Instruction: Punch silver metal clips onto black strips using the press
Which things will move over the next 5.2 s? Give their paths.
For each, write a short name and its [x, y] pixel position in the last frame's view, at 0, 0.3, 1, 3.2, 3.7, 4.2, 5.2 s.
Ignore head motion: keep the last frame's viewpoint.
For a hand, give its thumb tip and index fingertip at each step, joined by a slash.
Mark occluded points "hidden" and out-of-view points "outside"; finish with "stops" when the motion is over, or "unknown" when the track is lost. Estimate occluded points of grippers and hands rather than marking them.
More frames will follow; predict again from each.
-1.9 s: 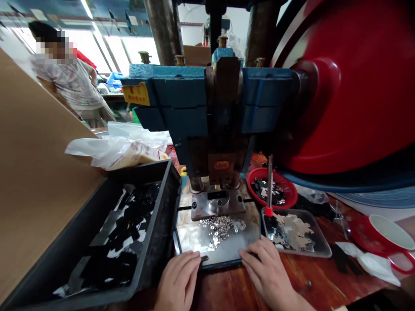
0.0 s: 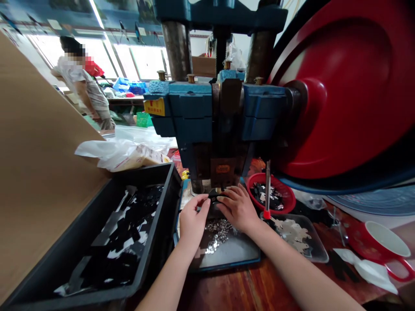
small dark tweezers: [202, 206] [206, 201] [207, 198] [190, 257] [196, 255] [197, 249] [195, 247]
left hand: [208, 200]/[208, 196] [213, 196]/[213, 194] [212, 196]/[214, 192] [196, 258]/[198, 252] [198, 255]/[199, 254] [200, 250]/[202, 243] [201, 245]/[201, 235]
right hand: [219, 205]/[217, 200] [223, 205]/[219, 197] [219, 207]/[217, 197] [269, 198]/[268, 194] [265, 224]/[262, 217] [247, 246]/[240, 245] [265, 230]/[258, 227]

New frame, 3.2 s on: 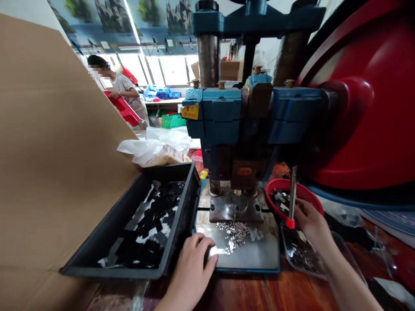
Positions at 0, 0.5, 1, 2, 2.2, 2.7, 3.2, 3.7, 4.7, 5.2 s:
small dark tweezers: [207, 252] [213, 251] [215, 245] [212, 244] [213, 250] [222, 242] [217, 241] [209, 251] [223, 238] [212, 233]
left hand: [213, 254]/[215, 249] [215, 251]/[216, 251] [217, 247]/[219, 241] [218, 242]/[218, 233] [219, 249]/[220, 244] [226, 240]/[229, 233] [222, 239]/[225, 233] [213, 252]/[214, 240] [226, 240]/[227, 228] [217, 231]/[219, 230]
right hand: [291, 205]/[290, 201] [286, 232]/[283, 224] [266, 251]/[258, 250] [286, 238]/[278, 234] [270, 245]/[264, 243] [267, 257]/[259, 245] [268, 257]/[261, 247] [265, 267]/[257, 261] [295, 254]/[285, 231] [295, 249]/[287, 237]

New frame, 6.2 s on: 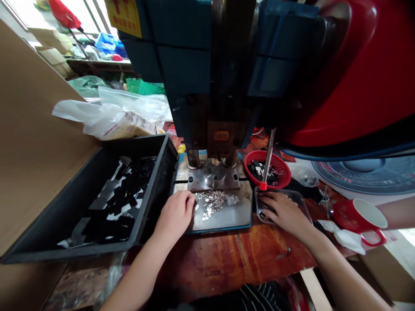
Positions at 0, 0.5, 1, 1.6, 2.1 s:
handful of flat silver metal clips: hidden hidden hidden [284, 205] [195, 212]
left hand: [192, 198]/[193, 203] [200, 256]/[198, 261] [199, 219]/[201, 217] [186, 200]/[189, 192] [175, 197]/[187, 189]
right hand: [264, 209]/[260, 199] [263, 210]/[257, 198] [269, 199]/[263, 194] [273, 197]/[270, 191] [195, 216]/[187, 207]

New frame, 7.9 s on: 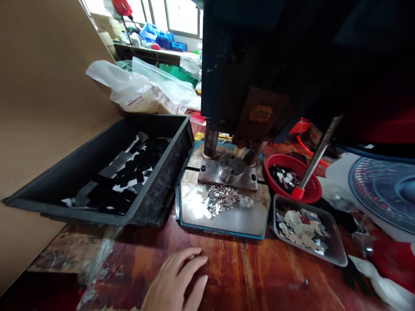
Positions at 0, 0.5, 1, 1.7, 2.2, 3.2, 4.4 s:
left hand: [199, 279]/[204, 258] [202, 282]/[206, 261] [187, 260]/[195, 248] [197, 218]/[201, 209] [191, 224]/[197, 216] [196, 206]/[200, 198] [204, 196]/[205, 191]

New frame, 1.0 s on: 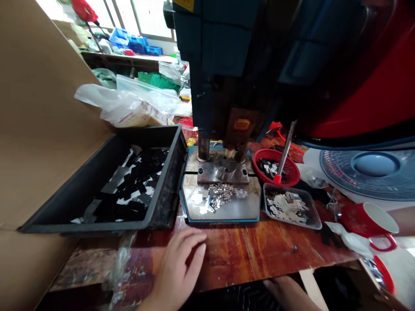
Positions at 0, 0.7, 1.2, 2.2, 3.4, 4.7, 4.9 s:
left hand: [200, 247]/[205, 237] [203, 213]/[205, 205] [198, 218]/[203, 211] [201, 203]/[203, 197] [206, 194]/[206, 190] [202, 193]/[205, 188] [202, 193]/[205, 187]

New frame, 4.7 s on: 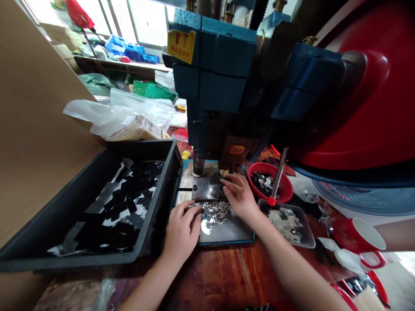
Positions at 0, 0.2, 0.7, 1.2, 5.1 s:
left hand: [198, 215]/[201, 208] [197, 215]/[200, 207] [195, 213]/[199, 206] [202, 240]/[208, 229] [216, 308]/[215, 297]
right hand: [226, 187]/[220, 181] [233, 191]/[226, 184] [259, 214]/[254, 209] [239, 232]/[233, 226] [181, 246]/[172, 235]

